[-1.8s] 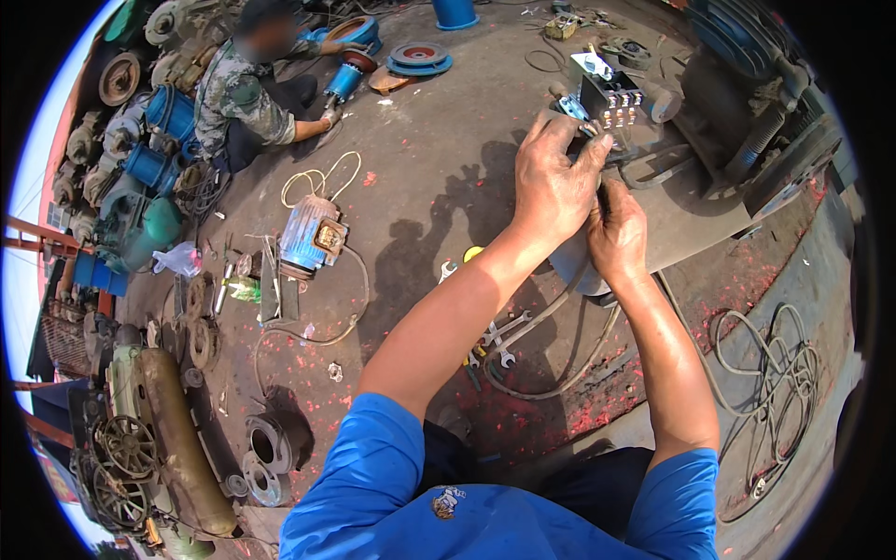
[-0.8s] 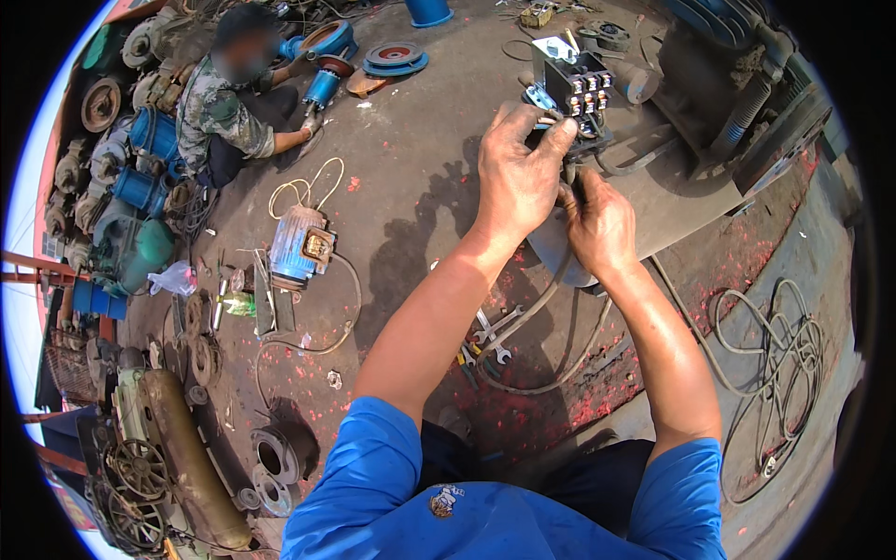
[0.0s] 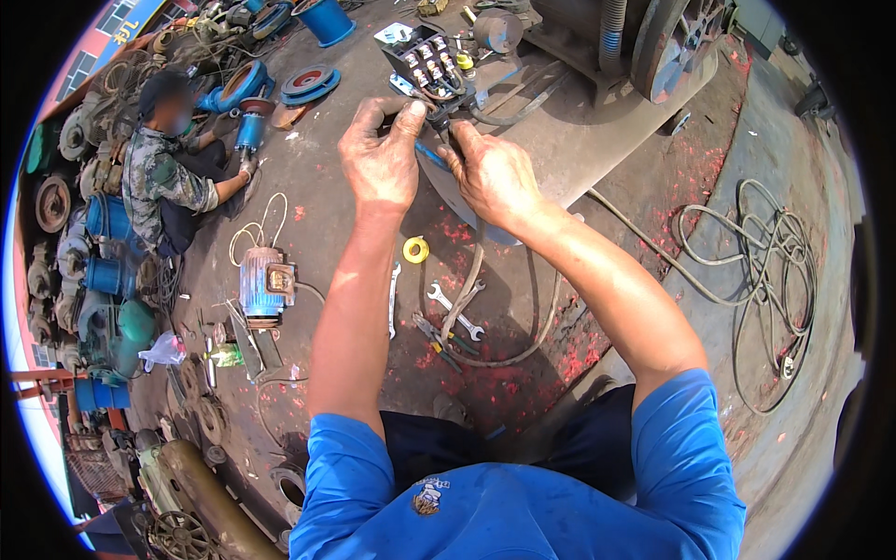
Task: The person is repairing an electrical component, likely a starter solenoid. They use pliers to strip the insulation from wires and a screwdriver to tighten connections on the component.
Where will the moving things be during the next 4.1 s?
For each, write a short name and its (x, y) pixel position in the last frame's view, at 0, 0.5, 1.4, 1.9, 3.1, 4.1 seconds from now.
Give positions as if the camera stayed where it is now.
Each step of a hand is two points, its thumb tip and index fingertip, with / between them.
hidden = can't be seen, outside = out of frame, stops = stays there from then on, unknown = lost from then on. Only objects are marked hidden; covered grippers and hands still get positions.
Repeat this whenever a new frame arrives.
grey multi-core power cable: (456, 151) (490, 202) (438, 249) (445, 234) (425, 268) (407, 288)
large metal scissors: hidden hidden (612, 392) (621, 429) (631, 275) (457, 251)
left hand: (422, 111)/(417, 110) (385, 134)/(388, 129) (406, 195)/(438, 183) (447, 210)/(465, 209) (411, 287)/(445, 283) (392, 295)/(422, 274)
right hand: (447, 159)/(460, 144) (488, 204)/(497, 194) (548, 256)/(549, 238) (614, 441)/(625, 426) (616, 273)/(647, 222) (437, 241)/(468, 194)

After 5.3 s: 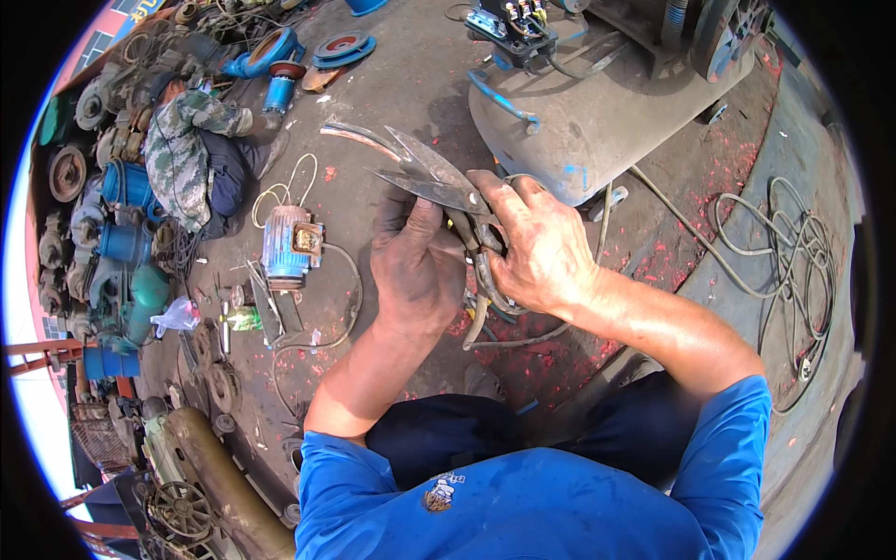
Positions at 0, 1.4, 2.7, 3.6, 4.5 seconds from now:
grey multi-core power cable: (441, 210) (443, 219) (431, 208) (440, 186) (418, 203)
large metal scissors: (473, 207) (493, 204) (506, 207) (479, 210) (490, 203)
left hand: (427, 199)/(425, 165) (428, 185)/(440, 181) (418, 203)/(436, 193) (435, 190)/(447, 197) (397, 189)/(419, 184)
right hand: (492, 245)/(482, 179) (512, 230)/(495, 204) (522, 235)/(494, 204) (483, 253)/(481, 223) (486, 244)/(482, 204)

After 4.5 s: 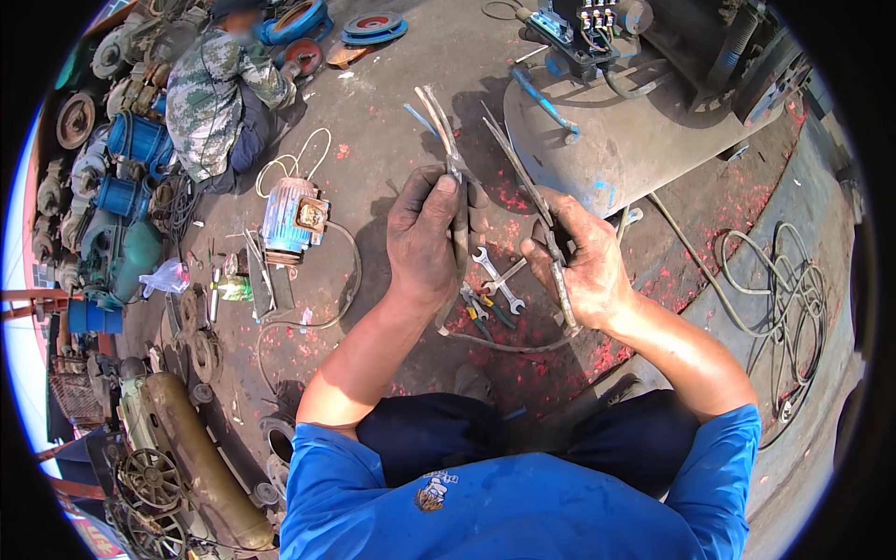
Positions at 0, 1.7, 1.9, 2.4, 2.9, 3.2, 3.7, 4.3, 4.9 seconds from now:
grey multi-core power cable: (458, 196) (512, 240) (513, 231) (500, 214) (537, 241) (532, 242) (531, 244) (492, 208) (496, 211)
large metal scissors: (540, 210) (578, 226) (615, 179) (577, 200) (596, 181) (575, 191) (597, 188) (548, 242) (552, 244)
left hand: (440, 179)/(461, 177) (506, 199)/(524, 207) (511, 212)/(516, 203) (484, 190)/(491, 191) (513, 223)/(524, 212) (519, 218)/(523, 218) (519, 227)/(533, 242) (487, 208)/(493, 213) (490, 218)/(487, 234)
right hand: (522, 250)/(524, 208) (545, 261)/(542, 210) (562, 215)/(577, 179) (537, 224)/(557, 184) (559, 206)/(566, 172) (547, 211)/(570, 172) (559, 217)/(574, 179) (534, 268)/(541, 247) (537, 277)/(539, 249)

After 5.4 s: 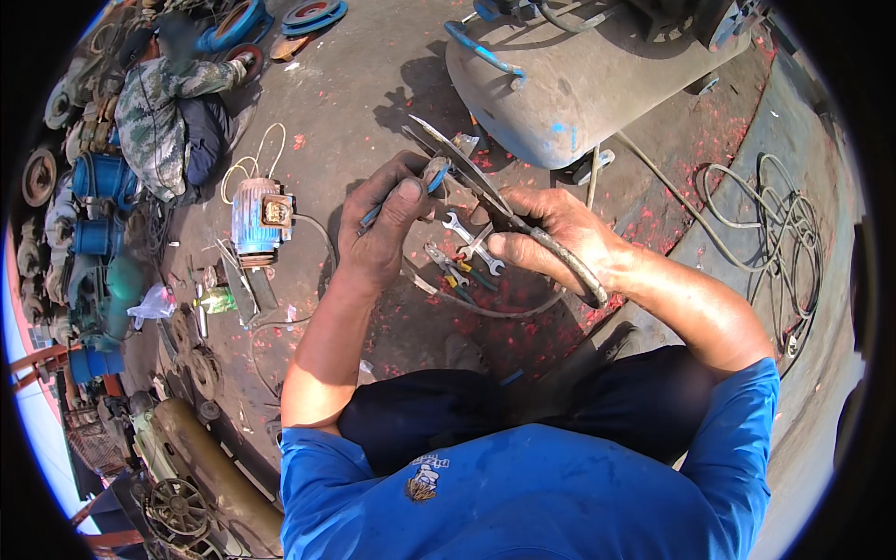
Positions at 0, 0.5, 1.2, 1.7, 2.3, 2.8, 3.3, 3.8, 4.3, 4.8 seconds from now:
grey multi-core power cable: (433, 178) (402, 190) (500, 186) (446, 181) (453, 250) (466, 246) (443, 198) (485, 206) (476, 216) (481, 183)
large metal scissors: (497, 207) (506, 217) (592, 129) (566, 141) (520, 236) (527, 235) (532, 205) (576, 137) (562, 143) (549, 127)
left hand: (416, 180)/(430, 200) (371, 179)/(398, 189) (505, 203)/(504, 188) (443, 205)/(446, 180) (442, 256)/(446, 223) (451, 249)/(458, 219) (446, 212)/(451, 201) (486, 220)/(484, 214) (464, 169)/(476, 168) (484, 174)/(483, 170)
right hand: (493, 248)/(491, 233) (506, 240)/(501, 224) (531, 169)/(548, 123) (534, 190)/(519, 151) (558, 261)/(514, 211) (560, 256)/(525, 216) (536, 248)/(517, 221) (528, 183)/(534, 153) (520, 180)/(521, 141) (514, 165)/(521, 123)

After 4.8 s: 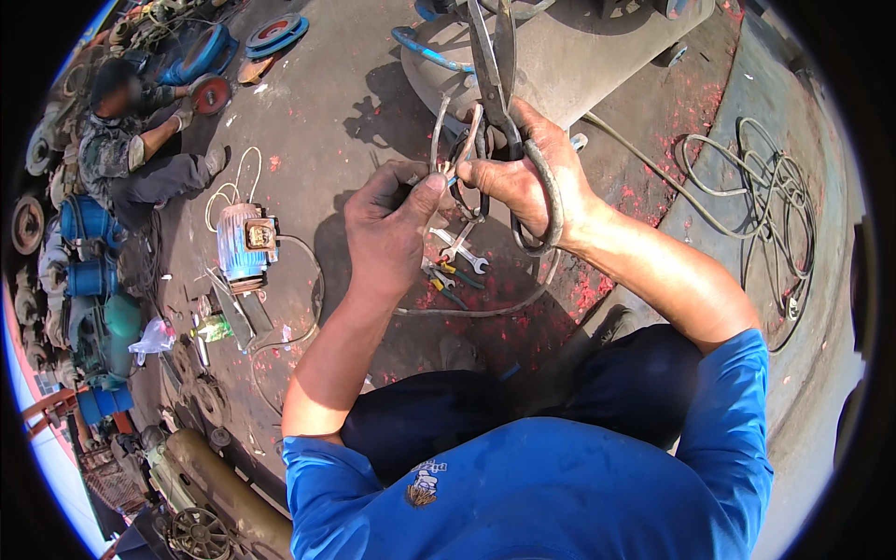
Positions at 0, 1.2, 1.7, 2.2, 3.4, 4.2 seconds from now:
grey multi-core power cable: (438, 189) (442, 43) (457, 97) (442, 163) (370, 208) (381, 206)
large metal scissors: (501, 123) (536, 117) (567, 95) (551, 67) (381, 181) (408, 185)
left hand: (440, 179)/(440, 176) outside (459, 55)/(448, 49) (438, 195)/(450, 182) (353, 191)/(350, 172) (366, 196)/(368, 182)
right hand: (467, 167)/(473, 123) (508, 149)/(516, 122) (527, 121)/(536, 83) (505, 96)/(527, 77) (416, 208)/(392, 164) (434, 214)/(419, 174)

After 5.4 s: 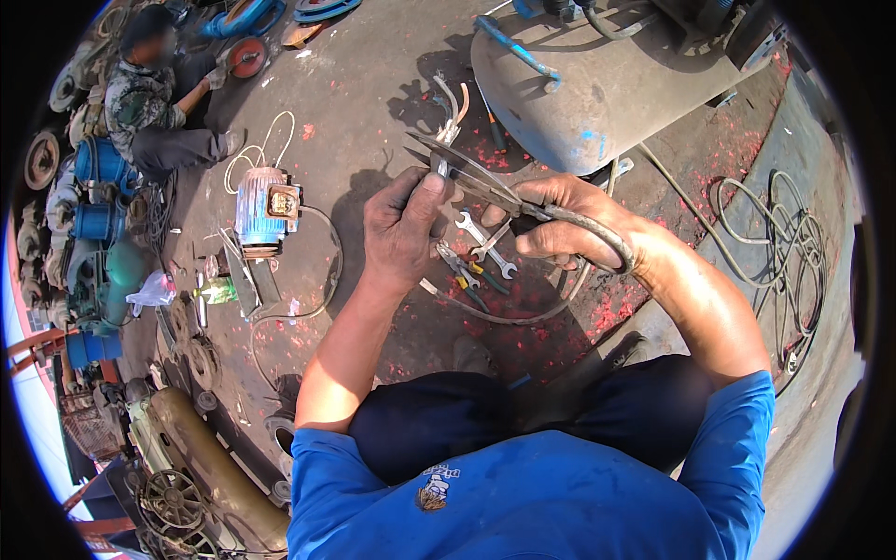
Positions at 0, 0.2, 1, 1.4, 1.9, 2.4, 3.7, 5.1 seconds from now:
grey multi-core power cable: (438, 175) (438, 175) (425, 149) (425, 163) (475, 202) (517, 262) (595, 241) (547, 191)
large metal scissors: (515, 204) (509, 205) (502, 215) (525, 209) (509, 163) (639, 177) (705, 348) (650, 324)
left hand: (435, 176)/(450, 191) (422, 182)/(442, 188) (434, 169)/(436, 145) (441, 180)/(440, 159) (482, 223)/(480, 206) (510, 260)/(514, 271) (592, 197)/(597, 201) (549, 221)/(554, 223)
right hand: (518, 245)/(495, 221) (516, 247)/(499, 220) (483, 253)/(480, 231) (497, 212)/(490, 171) (482, 210)/(498, 151) (661, 207)/(652, 173) (653, 246)/(646, 229) (662, 344)/(663, 321)

